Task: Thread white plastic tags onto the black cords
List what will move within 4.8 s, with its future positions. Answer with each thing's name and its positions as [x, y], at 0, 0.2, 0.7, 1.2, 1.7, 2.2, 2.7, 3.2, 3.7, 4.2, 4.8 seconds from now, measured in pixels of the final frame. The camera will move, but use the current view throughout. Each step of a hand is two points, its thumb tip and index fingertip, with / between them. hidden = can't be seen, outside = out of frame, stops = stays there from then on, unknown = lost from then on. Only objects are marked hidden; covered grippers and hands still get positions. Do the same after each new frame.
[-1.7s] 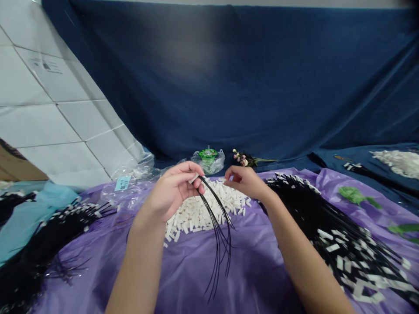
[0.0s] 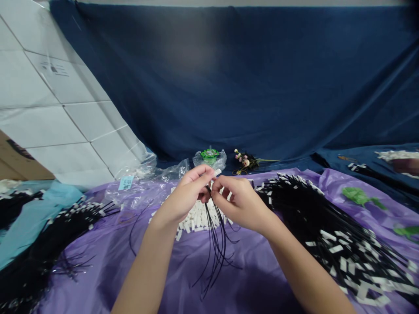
bundle of black cords: [215, 225] [214, 222] [204, 218] [203, 217] [205, 222] [208, 225] [207, 226] [211, 219] [213, 219] [209, 221] [207, 222]
small white plastic tag: [217, 172] [215, 171] [205, 167] [204, 166] [211, 170] [215, 178] [217, 182] [200, 167] [200, 167] [202, 168] [206, 172]
left hand: [218, 170]/[213, 181] [216, 169]/[211, 180] [205, 164]/[201, 175] [204, 163]/[203, 174] [210, 167]/[209, 181] [218, 176]/[213, 189] [220, 179]/[210, 192] [205, 165]/[202, 174] [205, 166]/[203, 175] [205, 166]/[202, 178] [210, 171]/[206, 183]
right hand: [216, 194]/[215, 201] [216, 190]/[217, 191] [262, 170]/[249, 170] [247, 162]/[241, 162] [226, 177]/[224, 184] [231, 181]/[225, 180] [231, 183]/[226, 187] [221, 195]/[222, 200] [215, 194]/[212, 199] [217, 187]/[218, 192] [321, 131]/[313, 134]

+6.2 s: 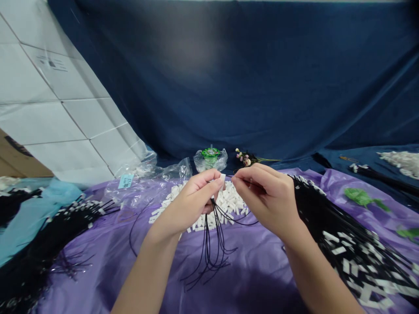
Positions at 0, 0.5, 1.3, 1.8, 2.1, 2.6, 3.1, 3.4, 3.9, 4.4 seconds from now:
bundle of black cords: [213, 228] [217, 219] [212, 218] [206, 213] [205, 211] [218, 218] [223, 223] [222, 222] [222, 222] [221, 225]
small white plastic tag: [222, 179] [206, 166] [198, 164] [189, 160] [195, 162] [217, 170] [220, 172] [220, 174] [220, 174] [223, 179]
left hand: [226, 179]/[218, 194] [210, 164]/[208, 173] [202, 161]/[202, 170] [194, 158]/[194, 167] [198, 158]/[198, 169] [221, 169]/[218, 181] [222, 170]/[218, 185] [223, 172]/[220, 184] [224, 173]/[218, 185] [228, 177]/[220, 192]
right hand: [238, 181]/[236, 186] [239, 186]/[238, 187] [211, 193]/[210, 202] [247, 191]/[243, 191] [334, 194]/[321, 195] [354, 138]/[348, 136] [245, 172]/[244, 176] [245, 173]/[245, 176] [244, 174]/[242, 176] [241, 176]/[236, 176]

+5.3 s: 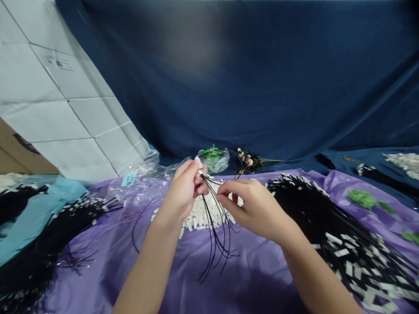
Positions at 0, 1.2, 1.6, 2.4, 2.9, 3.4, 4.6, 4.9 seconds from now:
small white plastic tag: [198, 161] [212, 167] [221, 170] [228, 173] [223, 170] [201, 162] [217, 169] [218, 171]
left hand: [204, 159]/[202, 168] [216, 166]/[213, 178] [225, 169]/[220, 184] [230, 175]/[226, 189] [226, 168]/[222, 182] [205, 159]/[204, 167] [220, 169]/[216, 177] [221, 171]/[217, 180]
right hand: [222, 198]/[221, 204] [363, 135]/[366, 128] [240, 175]/[237, 179] [244, 178]/[239, 183] [246, 173]/[242, 167] [225, 210]/[225, 221] [253, 171]/[254, 172] [251, 174]/[252, 181]

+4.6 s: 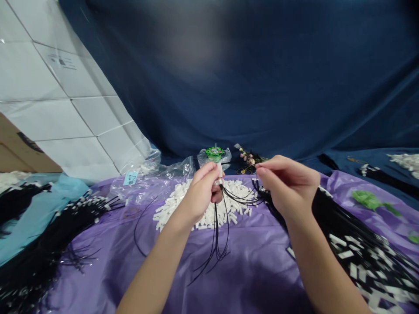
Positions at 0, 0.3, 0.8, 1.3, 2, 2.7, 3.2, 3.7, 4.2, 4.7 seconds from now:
bundle of black cords: [223, 208] [224, 209] [225, 211] [224, 213] [211, 206] [225, 201] [230, 200] [230, 201] [224, 193] [225, 184]
small white plastic tag: [220, 168] [221, 171] [224, 173] [228, 176] [196, 159] [220, 165] [224, 167] [228, 169] [213, 161] [203, 158]
left hand: [223, 168]/[219, 177] [224, 171]/[221, 180] [226, 172]/[223, 183] [231, 174]/[226, 185] [200, 159]/[199, 164] [224, 164]/[220, 175] [229, 165]/[225, 176] [231, 168]/[226, 183] [215, 159]/[214, 171] [205, 157]/[206, 166]
right hand: [257, 171]/[259, 171] [255, 174]/[256, 181] [255, 177]/[252, 182] [243, 178]/[238, 180] [230, 208]/[227, 208] [254, 165]/[256, 170] [249, 171]/[254, 180] [246, 173]/[244, 177] [250, 167]/[255, 160] [221, 188]/[223, 198]

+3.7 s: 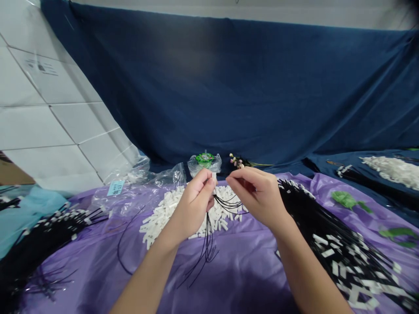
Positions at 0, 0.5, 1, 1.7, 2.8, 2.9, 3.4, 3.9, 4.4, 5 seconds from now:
bundle of black cords: [216, 209] [210, 201] [212, 192] [206, 195] [199, 204] [200, 204] [203, 206] [199, 207] [207, 210] [213, 212]
small white plastic tag: [214, 177] [200, 169] [190, 166] [186, 166] [181, 165] [182, 165] [187, 168] [187, 169] [199, 172] [205, 175]
left hand: [217, 176]/[212, 191] [202, 168]/[201, 180] [192, 165]/[193, 174] [189, 164]/[188, 172] [183, 164]/[182, 173] [183, 164]/[183, 174] [189, 166]/[188, 175] [191, 167]/[189, 175] [202, 169]/[199, 181] [208, 174]/[203, 185]
right hand: [231, 180]/[229, 185] [234, 175]/[238, 168] [208, 196]/[210, 205] [203, 207]/[199, 212] [191, 222]/[194, 216] [190, 218]/[192, 216] [199, 206]/[204, 208] [266, 232]/[250, 235] [265, 205]/[265, 188] [226, 185]/[224, 188]

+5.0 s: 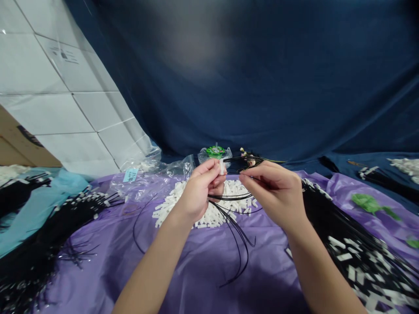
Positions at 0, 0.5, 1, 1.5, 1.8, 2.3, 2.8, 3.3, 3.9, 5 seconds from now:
bundle of black cords: [228, 203] [229, 205] [231, 208] [229, 206] [224, 196] [218, 190] [226, 195] [230, 199] [232, 202] [232, 208]
small white plastic tag: [221, 166] [223, 166] [225, 168] [224, 167] [202, 160] [202, 160] [207, 162] [216, 162] [222, 164] [225, 168]
left hand: [224, 164]/[219, 176] [225, 165]/[216, 178] [228, 166]/[217, 180] [227, 166]/[216, 178] [209, 157]/[204, 166] [208, 158]/[203, 167] [213, 158]/[209, 168] [219, 160]/[216, 174] [224, 162]/[220, 175] [228, 167]/[218, 179]
right hand: [243, 177]/[240, 180] [244, 179]/[240, 182] [240, 180]/[234, 181] [239, 178]/[233, 175] [232, 198]/[231, 201] [224, 196]/[223, 197] [286, 146]/[278, 150] [256, 174]/[253, 172] [247, 180]/[244, 184] [251, 181]/[245, 185]

